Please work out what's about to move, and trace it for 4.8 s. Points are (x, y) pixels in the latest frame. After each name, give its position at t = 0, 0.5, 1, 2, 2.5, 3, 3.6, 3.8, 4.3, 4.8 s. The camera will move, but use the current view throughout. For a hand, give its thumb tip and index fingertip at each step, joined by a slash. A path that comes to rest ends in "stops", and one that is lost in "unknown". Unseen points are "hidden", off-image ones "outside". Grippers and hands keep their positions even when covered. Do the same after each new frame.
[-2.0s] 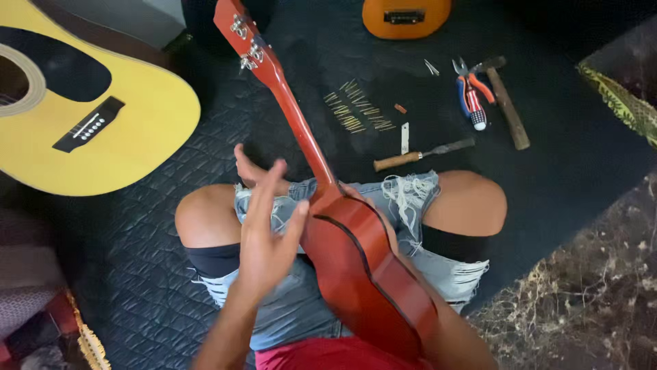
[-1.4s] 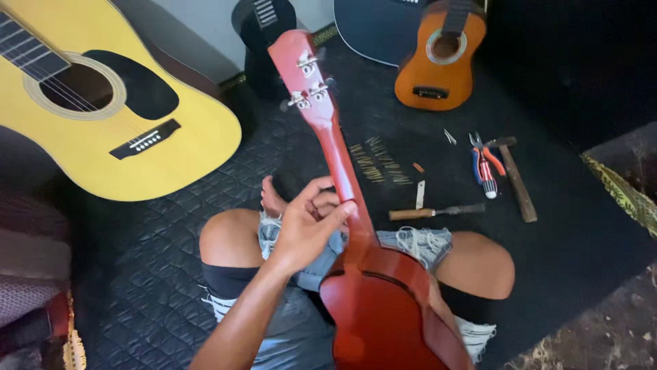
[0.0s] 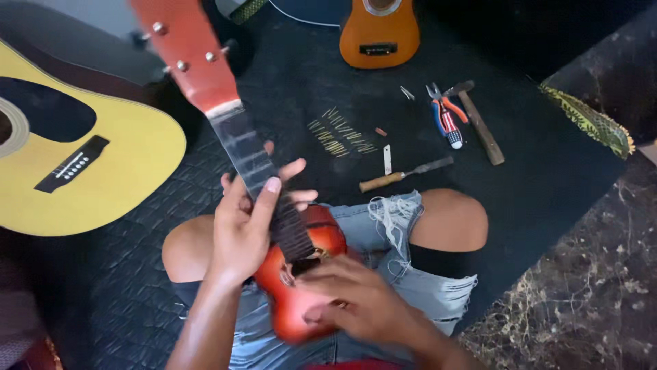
red ukulele: (300, 255) (321, 233) (358, 52) (366, 6) (361, 1) (309, 20) stops
black ukulele: (196, 24) (196, 24) (196, 24) (196, 24) (196, 24) (196, 24) (196, 24) (196, 24) (265, 112) (318, 217)
left hand: (275, 183)/(272, 147) (319, 163)/(346, 146) (232, 122)/(229, 109) (242, 111)/(234, 98) (246, 113)/(236, 99) (246, 114)/(234, 98) (290, 187)/(286, 172) (302, 209)/(297, 191) (246, 203)/(246, 190) (205, 207)/(203, 195)
right hand: (309, 312)/(299, 284) (317, 217)/(322, 193) outside (421, 33)/(425, 40) outside outside (250, 74)/(256, 53) (238, 82)/(260, 55) (214, 83)/(234, 80) (268, 217)/(287, 207)

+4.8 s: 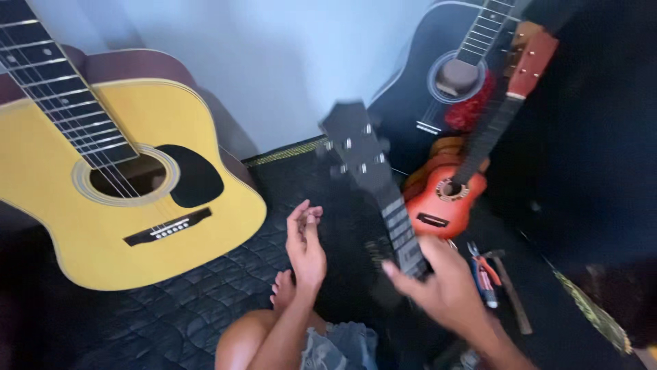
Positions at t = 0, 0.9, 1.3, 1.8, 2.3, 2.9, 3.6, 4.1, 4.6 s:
black ukulele: (419, 280) (449, 338) (421, 338) (425, 335) (431, 330) (428, 328) (416, 280) (398, 220) (392, 211)
left hand: (308, 218)/(308, 204) (371, 180)/(375, 180) (349, 154)/(356, 154) (359, 157)/(370, 154) (380, 170)/(381, 181) (376, 169)/(383, 188) (402, 205)/(413, 190) (364, 150)/(365, 148) (358, 147)/(364, 139)
right hand: (389, 269)/(411, 267) (432, 320)/(448, 283) (469, 363)/(460, 340) (465, 363)/(460, 343) (466, 352)/(468, 337) (464, 352)/(466, 336) (469, 323)/(469, 289) (508, 339)/(511, 278) (476, 318)/(492, 281)

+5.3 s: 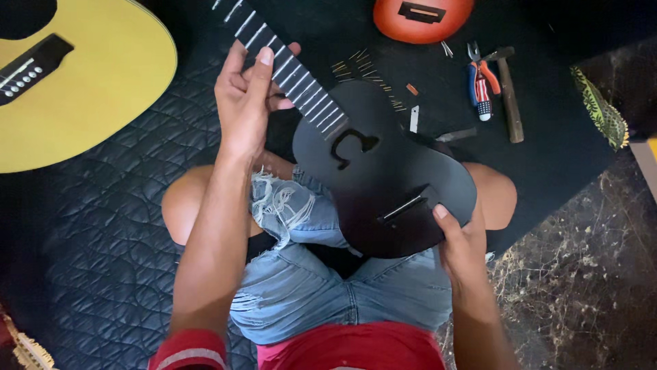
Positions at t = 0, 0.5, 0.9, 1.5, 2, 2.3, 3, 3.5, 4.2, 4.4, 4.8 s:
black ukulele: (339, 132) (350, 125) (339, 131) (332, 151) (358, 197) (362, 204) (354, 214) (359, 221) (352, 193) (340, 189) (334, 195)
left hand: (268, 59)/(265, 34) (267, 62)/(273, 26) (269, 57)/(278, 30) (270, 62)/(290, 34) (264, 56)/(287, 20) (253, 60)/(281, 31) (252, 66)/(290, 44) (262, 69)/(299, 50) (288, 75)/(289, 42) (272, 65)/(279, 34) (233, 64)/(257, 22)
right hand: (441, 206)/(456, 173) (403, 246)/(460, 212) (392, 265)/(381, 253) (449, 229)/(452, 185) (457, 258)/(448, 233) (456, 267)/(456, 251) (442, 269)/(440, 249) unknown

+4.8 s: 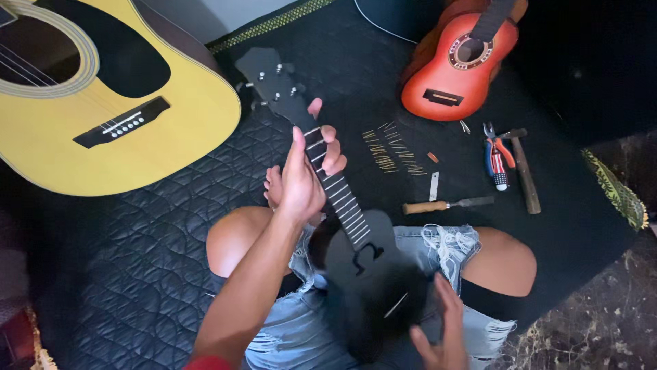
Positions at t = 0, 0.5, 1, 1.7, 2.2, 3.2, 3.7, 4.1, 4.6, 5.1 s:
black ukulele: (362, 245) (359, 259) (390, 268) (384, 263) (373, 257) (364, 258) (370, 243) (384, 245) (374, 238) (366, 242)
wooden-handled metal file: (449, 205) (449, 205) (449, 205) (449, 205) (449, 205) (449, 205) (449, 205) (449, 205) (468, 211) (492, 200)
left hand: (297, 132)/(319, 104) (304, 133)/(333, 107) (364, 179)/(351, 122) (354, 161)/(350, 121) (330, 147)/(339, 118) (306, 161)/(279, 165) (335, 134)/(339, 128) (355, 128)/(375, 146) (340, 125)/(354, 115) (324, 130)/(342, 119)
right hand: (414, 327)/(436, 282) (420, 304)/(418, 280) (455, 307)/(451, 286) (448, 307)/(448, 284) (435, 300)/(435, 276) (418, 282)/(410, 260) (428, 263)/(423, 252) (472, 200)/(471, 196) (450, 200)/(448, 208) (478, 190)/(485, 188)

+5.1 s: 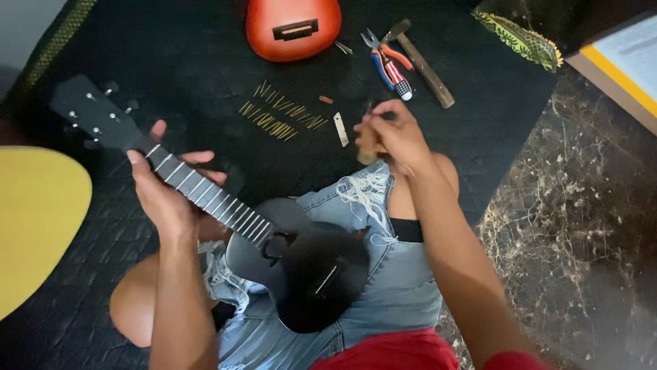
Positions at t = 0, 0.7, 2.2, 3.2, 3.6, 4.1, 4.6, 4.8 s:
black ukulele: (265, 238) (273, 248) (234, 279) (236, 282) (235, 283) (237, 283) (238, 283) (230, 286)
wooden-handled metal file: (369, 132) (363, 199) (208, 262) (165, 292) (171, 285) (173, 286) (178, 293) (171, 287)
left hand: (131, 156)/(163, 123) (138, 135)/(191, 121) (160, 180)/(176, 142) (167, 177)/(185, 150) (162, 175)/(184, 150) (165, 177)/(186, 153) (164, 177)/(188, 153) (159, 181)/(178, 148)
right hand: (363, 119)/(372, 112) (378, 196)/(358, 163) (258, 270)/(247, 218) (230, 274)/(206, 232) (232, 267)/(205, 232) stops

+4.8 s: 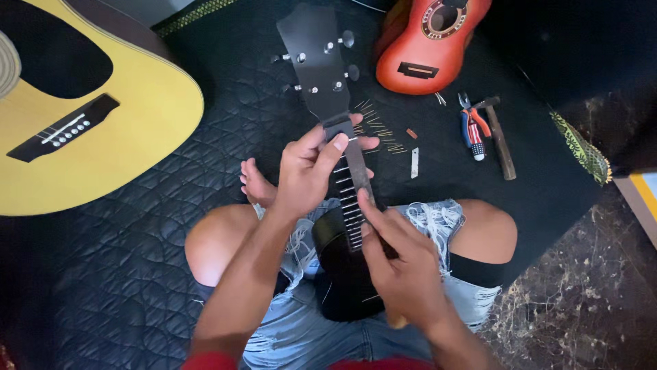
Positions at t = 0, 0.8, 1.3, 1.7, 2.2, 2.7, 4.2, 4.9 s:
wooden-handled metal file: (370, 218) (365, 218) (364, 219) (365, 222) (361, 218) (357, 224) (355, 215) (370, 214)
right hand: (366, 229)/(361, 192) (361, 232)/(355, 197) (359, 230)/(353, 194) (361, 232)/(353, 196) (357, 233)/(351, 195) (353, 239)/(348, 198) (353, 229)/(345, 194) (365, 227)/(361, 191)

